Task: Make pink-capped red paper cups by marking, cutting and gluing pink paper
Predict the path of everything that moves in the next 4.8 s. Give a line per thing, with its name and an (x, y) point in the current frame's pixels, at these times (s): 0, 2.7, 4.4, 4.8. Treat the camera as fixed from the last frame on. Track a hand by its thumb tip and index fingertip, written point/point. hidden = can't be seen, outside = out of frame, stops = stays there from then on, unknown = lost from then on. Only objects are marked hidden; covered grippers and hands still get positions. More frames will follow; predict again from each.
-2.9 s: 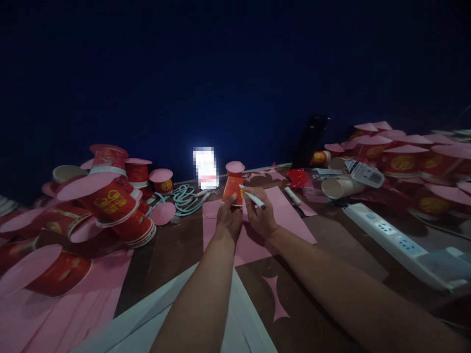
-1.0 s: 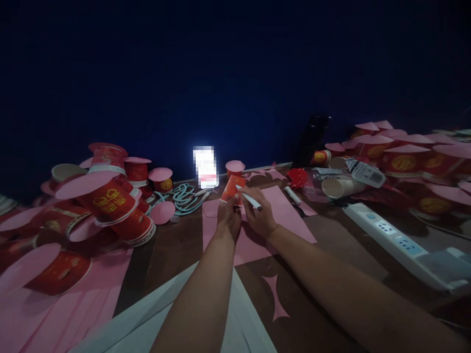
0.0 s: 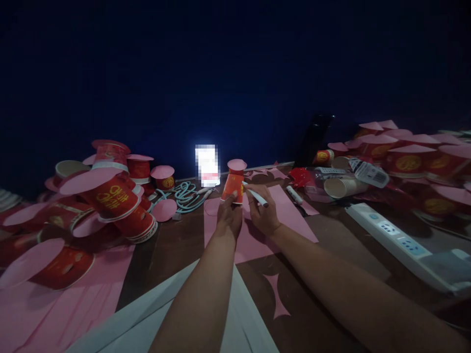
right hand: (249, 196)/(244, 188) (245, 199)/(239, 191) (257, 190)/(253, 183) (252, 192)/(250, 187)

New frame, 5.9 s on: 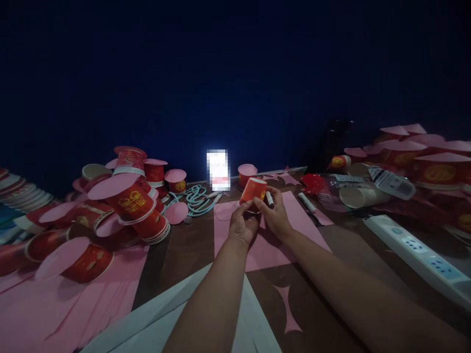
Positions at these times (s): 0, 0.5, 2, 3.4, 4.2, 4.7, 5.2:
red paper cup with gold print: (253, 193) (254, 193) (259, 195) (264, 192) (261, 183) (256, 184) (256, 186)
white marker pen: (269, 198) (269, 198) (273, 200) (279, 196) (276, 195) (278, 193) (272, 194)
left hand: (252, 202)/(250, 197) (253, 202)/(251, 197) (261, 203)/(258, 196) (250, 198)/(251, 197) (255, 197)/(254, 194) (245, 197)/(245, 195) (245, 199)/(246, 198)
right hand: (256, 199)/(265, 189) (257, 198)/(265, 189) (262, 195)/(268, 190) (269, 190)/(275, 185) (263, 191)/(273, 184) (270, 189)/(274, 184) (260, 198)/(268, 183)

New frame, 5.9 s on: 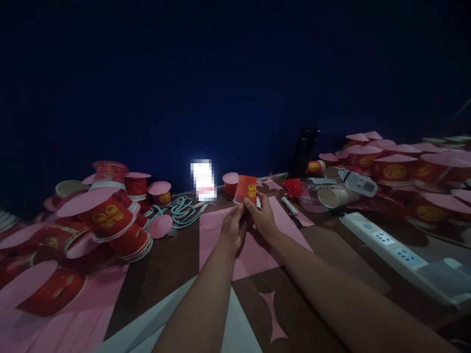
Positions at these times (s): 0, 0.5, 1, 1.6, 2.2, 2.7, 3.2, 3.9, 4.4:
red paper cup with gold print: (246, 190) (236, 190) (236, 192) (241, 195) (241, 192) (245, 193) (241, 193) (245, 196) (246, 194)
left hand: (244, 205)/(245, 202) (229, 205)/(230, 203) unknown
right hand: (247, 200)/(254, 192) (239, 207)/(249, 191) (246, 199)/(250, 192) (245, 200)/(248, 191) (248, 199)/(254, 190) (250, 197)/(254, 192) unknown

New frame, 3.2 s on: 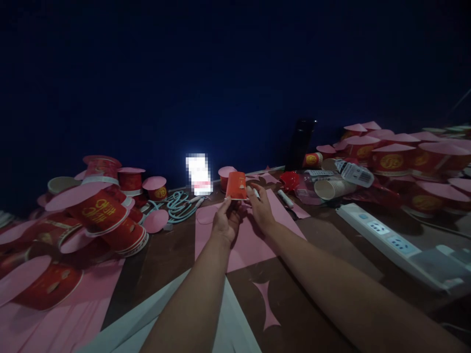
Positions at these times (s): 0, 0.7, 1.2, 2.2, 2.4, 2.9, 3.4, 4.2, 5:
red paper cup with gold print: (236, 186) (240, 189) (241, 187) (230, 183) (229, 183) (202, 148) (210, 206) (175, 225) (172, 239)
white marker pen: (255, 193) (255, 193) (257, 192) (254, 196) (262, 183) (281, 203) (240, 200) (236, 208) (235, 215)
left hand: (230, 198)/(232, 198) (227, 197)/(230, 196) (242, 200)/(241, 197) (230, 197)/(230, 195) (229, 197)/(229, 197) (198, 173)/(198, 173) (205, 224)/(204, 225) (159, 227)/(161, 224) (153, 238)/(151, 238)

